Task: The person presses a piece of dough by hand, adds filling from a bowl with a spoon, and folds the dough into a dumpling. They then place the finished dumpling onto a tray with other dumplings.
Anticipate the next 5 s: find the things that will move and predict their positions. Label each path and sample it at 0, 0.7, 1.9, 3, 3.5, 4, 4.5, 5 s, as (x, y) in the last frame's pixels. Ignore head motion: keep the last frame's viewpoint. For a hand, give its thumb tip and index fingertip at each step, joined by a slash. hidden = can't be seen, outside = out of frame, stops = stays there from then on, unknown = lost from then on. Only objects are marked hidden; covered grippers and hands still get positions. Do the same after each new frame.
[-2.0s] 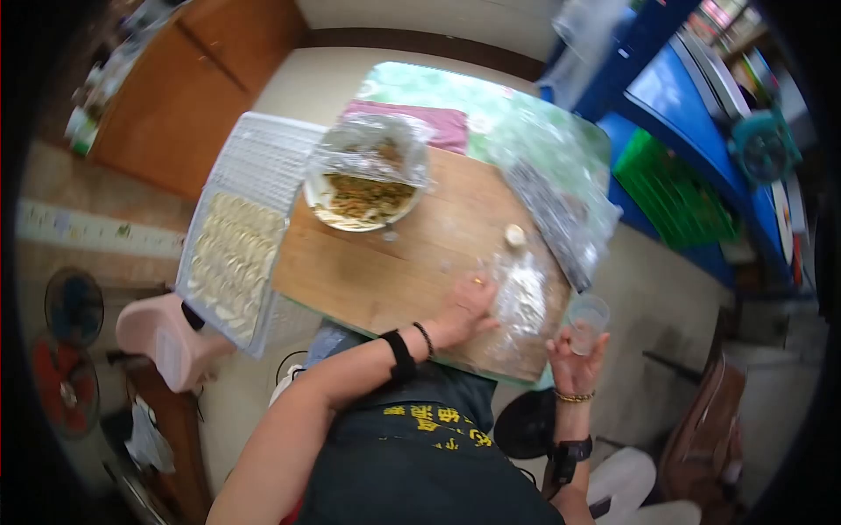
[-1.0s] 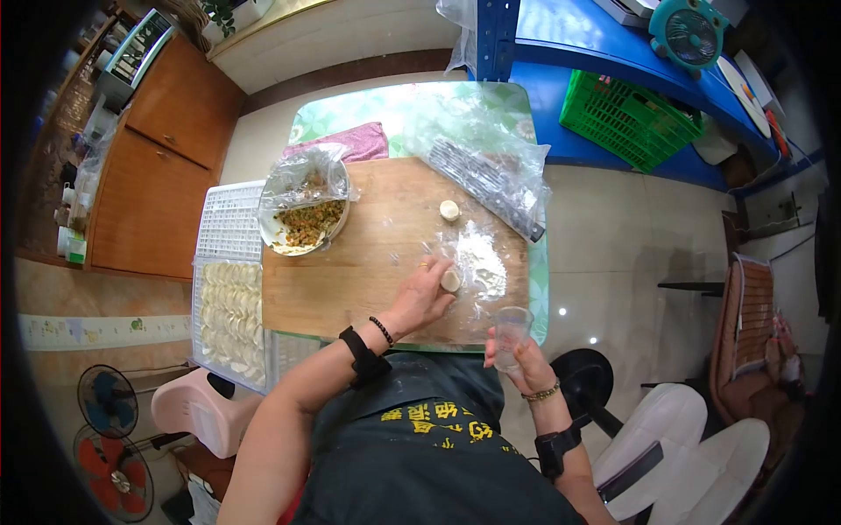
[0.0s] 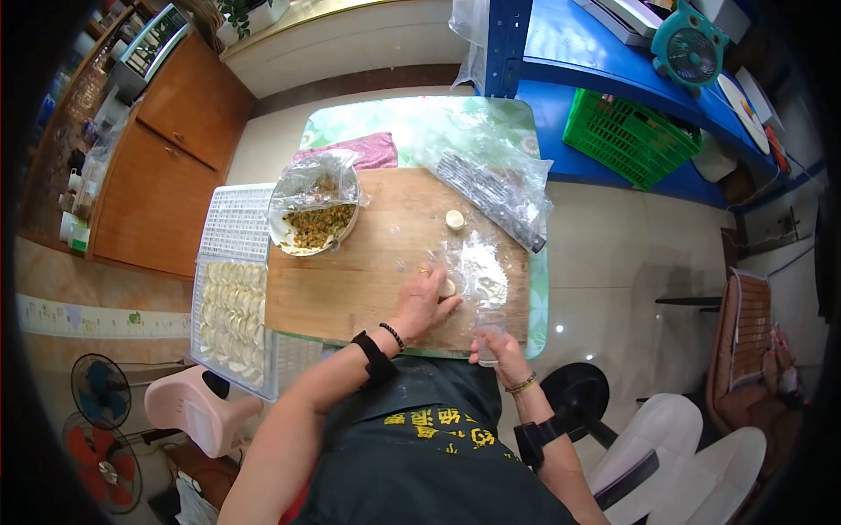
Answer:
piece of dough: (447, 287) (434, 284) (428, 283) (422, 291) (422, 292) (422, 293) (423, 295) (419, 288)
left hand: (450, 297)/(443, 280) (444, 287)/(440, 280) (428, 294)/(425, 276) (437, 258)/(416, 228) (437, 254)/(416, 225) (447, 258)/(423, 227) (445, 248)/(419, 220) (417, 258)/(411, 238)

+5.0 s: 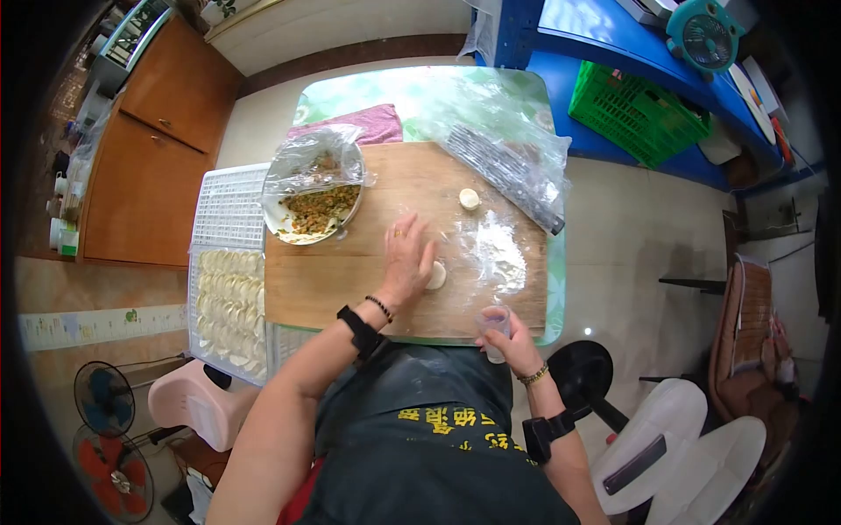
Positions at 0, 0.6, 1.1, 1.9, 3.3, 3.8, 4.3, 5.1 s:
clear plastic cup: (495, 331) (422, 261) (462, 251) (469, 259) (446, 254) (436, 277) (457, 246) (432, 255)
piece of dough: (434, 274) (436, 280) (437, 285) (441, 284) (423, 280) (417, 278) (431, 277) (401, 281)
left hand: (431, 242)/(423, 221) (382, 279)/(385, 273) (427, 291)/(432, 276) (433, 288)/(429, 274) (425, 291)/(415, 269) (399, 312)/(396, 307) (441, 343)/(442, 306) (408, 346)/(407, 308)
right hand: (482, 334)/(483, 314) (404, 282)/(414, 240) (452, 263)/(480, 227) (455, 272)/(487, 240) (428, 263)/(455, 230) (422, 285)/(428, 249) (449, 265)/(468, 225) (426, 264)/(439, 223)

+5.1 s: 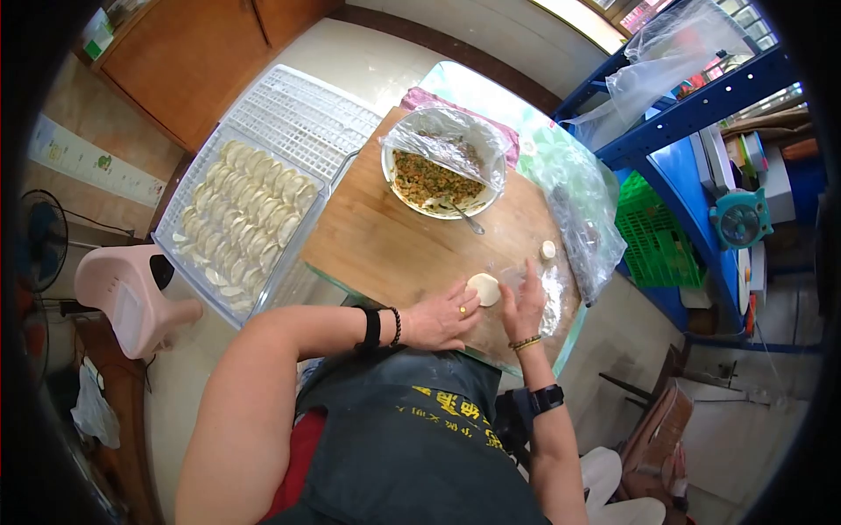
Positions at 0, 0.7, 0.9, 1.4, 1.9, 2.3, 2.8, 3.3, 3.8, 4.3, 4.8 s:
clear plastic cup: (514, 281) (506, 274) (487, 284) (497, 280) (509, 259) (484, 255) (501, 295) (521, 275) (508, 266) (487, 262) (492, 297)
piece of dough: (482, 290) (481, 287) (475, 283) (471, 276) (472, 277) (461, 275) (484, 289) (480, 288) (475, 285) (463, 282) (480, 292)
left hand: (461, 348)/(476, 315) (472, 346)/(480, 312) (460, 353)/(474, 318) (463, 345)/(472, 309) (463, 342)/(469, 305) (459, 339)/(470, 303) (467, 354)/(480, 319) (465, 343)/(476, 311) (464, 344)/(473, 312) (454, 334)/(464, 297) (461, 342)/(473, 318)
right hand: (505, 286)/(533, 260) (496, 276)/(522, 248) (471, 288)/(490, 254) (486, 279)/(511, 246) (494, 261)/(522, 234) (466, 258)/(494, 225) (492, 298)/(514, 266) (508, 274)/(539, 251) (489, 267)/(522, 244) (472, 266)/(502, 239) (480, 302)/(497, 268)

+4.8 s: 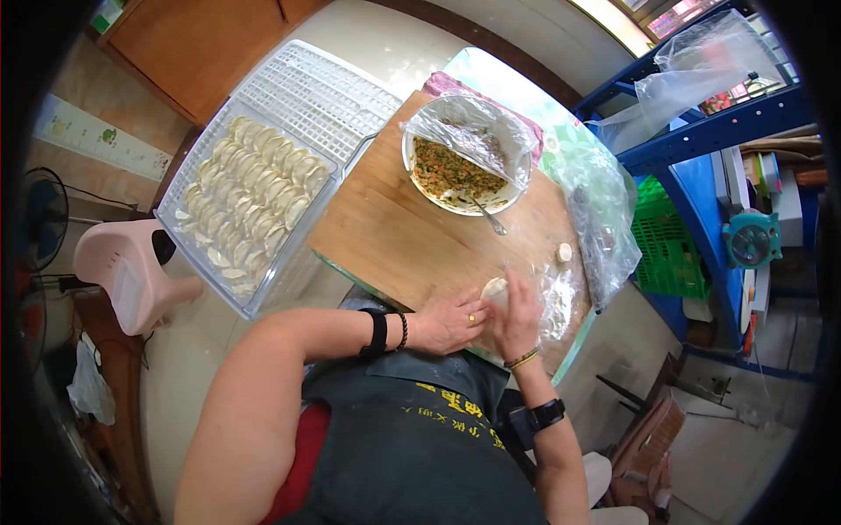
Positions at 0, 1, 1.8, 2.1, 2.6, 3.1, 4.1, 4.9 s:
clear plastic cup: (506, 299) (526, 265) (516, 263) (493, 268) (479, 278) (535, 280) (518, 279) (543, 277)
piece of dough: (494, 293) (490, 290) (479, 281) (467, 280) (468, 272) (494, 287) (486, 287) (489, 271)
left hand: (470, 342)/(484, 319) (469, 352)/(485, 319) (466, 345)/(475, 307) (460, 342)/(472, 306) (457, 338)/(466, 301) (473, 337)/(489, 300) (467, 352)/(481, 319) (475, 320)/(485, 281)
right hand: (493, 303)/(514, 271) (509, 260)/(545, 242) (500, 268)/(531, 241) (476, 267)/(509, 241) (471, 280)/(492, 245) (523, 276)/(554, 250) (502, 273)/(542, 258) (527, 274)/(560, 256)

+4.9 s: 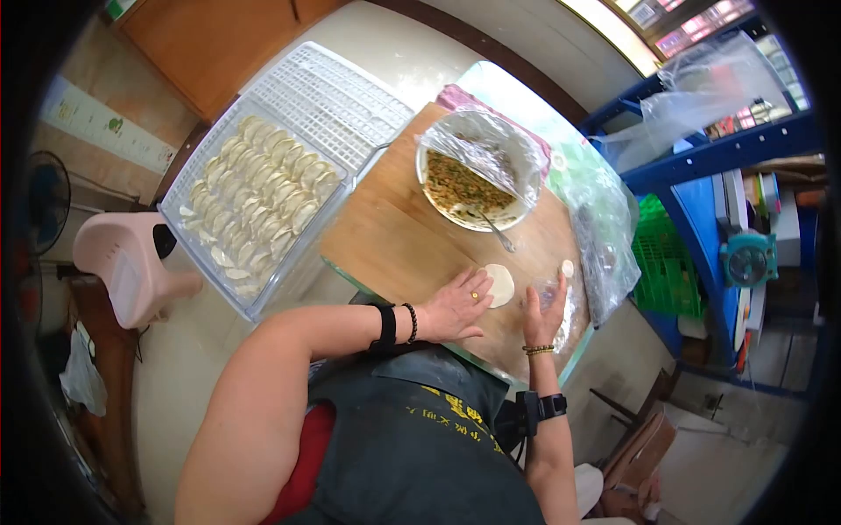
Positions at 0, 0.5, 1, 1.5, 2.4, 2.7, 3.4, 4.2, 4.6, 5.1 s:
clear plastic cup: (545, 293) (517, 310) (501, 306) (519, 295) (508, 277) (541, 294) (541, 295) (539, 295) (518, 287) (490, 300)
piece of dough: (494, 285) (499, 301) (491, 294) (490, 299) (478, 296) (488, 291) (500, 311) (494, 305) (487, 303) (478, 295)
left hand: (479, 332)/(490, 294) (475, 366)/(492, 331) (467, 362)/(484, 329) (469, 360)/(485, 326) (461, 353)/(472, 316) (474, 341)/(485, 304) (472, 368)/(487, 335) (475, 362)/(487, 327) (467, 364)/(483, 330) (462, 356)/(473, 322)
right hand: (530, 289)/(563, 273) (502, 302)/(536, 282) (484, 307)/(511, 280) (506, 296)/(538, 272) (489, 275)/(527, 253) (527, 293)/(559, 272) (525, 291)/(563, 279) (521, 291)/(556, 272) (500, 283)/(536, 268) (478, 299)/(504, 274)

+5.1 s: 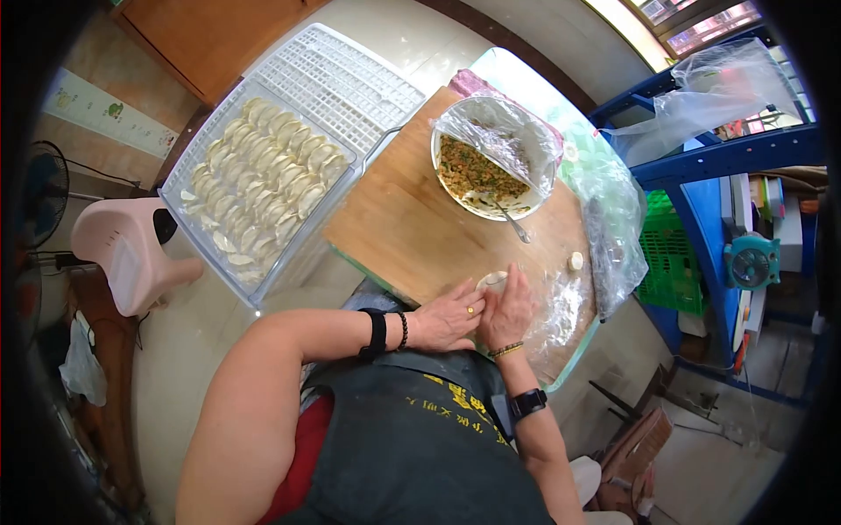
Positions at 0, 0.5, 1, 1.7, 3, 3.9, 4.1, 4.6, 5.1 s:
clear plastic cup: (501, 290) (553, 294) (548, 296) (546, 283) (534, 276) (495, 278) (528, 261) (517, 307) (533, 294)
piece of dough: (489, 285) (514, 301) (515, 310) (507, 307) (486, 286) (473, 279) (479, 275) (503, 294) (501, 294)
left hand: (471, 346)/(483, 312) (493, 340)/(508, 303) (486, 364)/(505, 332) (480, 359)/(500, 326) (473, 353)/(488, 318) (457, 343)/(469, 308) (467, 334)/(473, 295) (470, 361)/(490, 333) (475, 354)/(494, 323)
right hand: (488, 289)/(515, 264) (539, 297)/(572, 277) (535, 292)/(570, 282) (533, 277)/(567, 268) (520, 273)/(554, 258) (476, 275)/(510, 248) (509, 255)/(546, 241) (504, 308)/(533, 283) (520, 295)/(555, 275)

